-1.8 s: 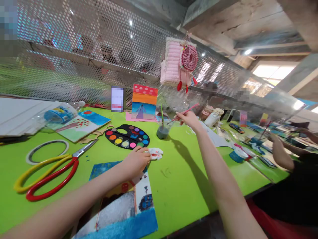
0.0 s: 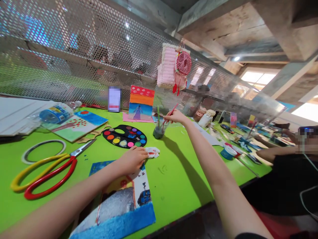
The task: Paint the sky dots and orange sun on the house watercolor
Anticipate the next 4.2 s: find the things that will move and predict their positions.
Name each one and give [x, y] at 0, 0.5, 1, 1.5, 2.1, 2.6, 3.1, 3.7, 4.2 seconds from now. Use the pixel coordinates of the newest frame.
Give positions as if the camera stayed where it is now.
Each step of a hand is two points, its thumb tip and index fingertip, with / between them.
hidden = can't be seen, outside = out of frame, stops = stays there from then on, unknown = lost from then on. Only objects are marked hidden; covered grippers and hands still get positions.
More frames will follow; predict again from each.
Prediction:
pink paintbrush: [169, 116] [169, 117] [177, 112] [201, 123] [178, 155] [181, 157] [179, 149] [169, 142] [163, 138]
left hand: [143, 160]/[149, 160] [142, 160]/[150, 160] [142, 160]/[149, 159] [142, 160]/[150, 159] [140, 163]/[149, 160] [140, 163]/[150, 160] [140, 165]/[150, 160] [141, 165]/[150, 160] [140, 168]/[150, 160]
right hand: [164, 118]/[164, 116] [164, 119]/[165, 117] [170, 114]/[171, 118] [192, 119]/[188, 122] [171, 153]/[167, 155] [174, 154]/[170, 158] [174, 143]/[170, 149] [161, 140]/[163, 148] [156, 139]/[159, 147]

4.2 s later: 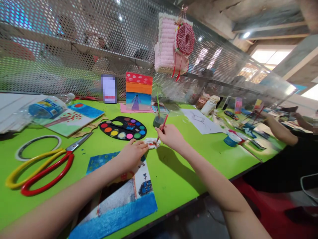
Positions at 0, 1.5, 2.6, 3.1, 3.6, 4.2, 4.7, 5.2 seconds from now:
pink paintbrush: [162, 128] [146, 111] [143, 114] [143, 114] [162, 99] [165, 121] [170, 129] [170, 137]
left hand: [140, 160]/[151, 151] [95, 79]/[102, 70] [96, 86]/[104, 81] unknown
right hand: [156, 130]/[158, 137] [139, 110]/[139, 116] [136, 113]/[136, 120] [136, 113]/[137, 120] [154, 90]/[155, 102] [162, 117]/[161, 126] [161, 128]/[162, 137] [160, 137]/[160, 146]

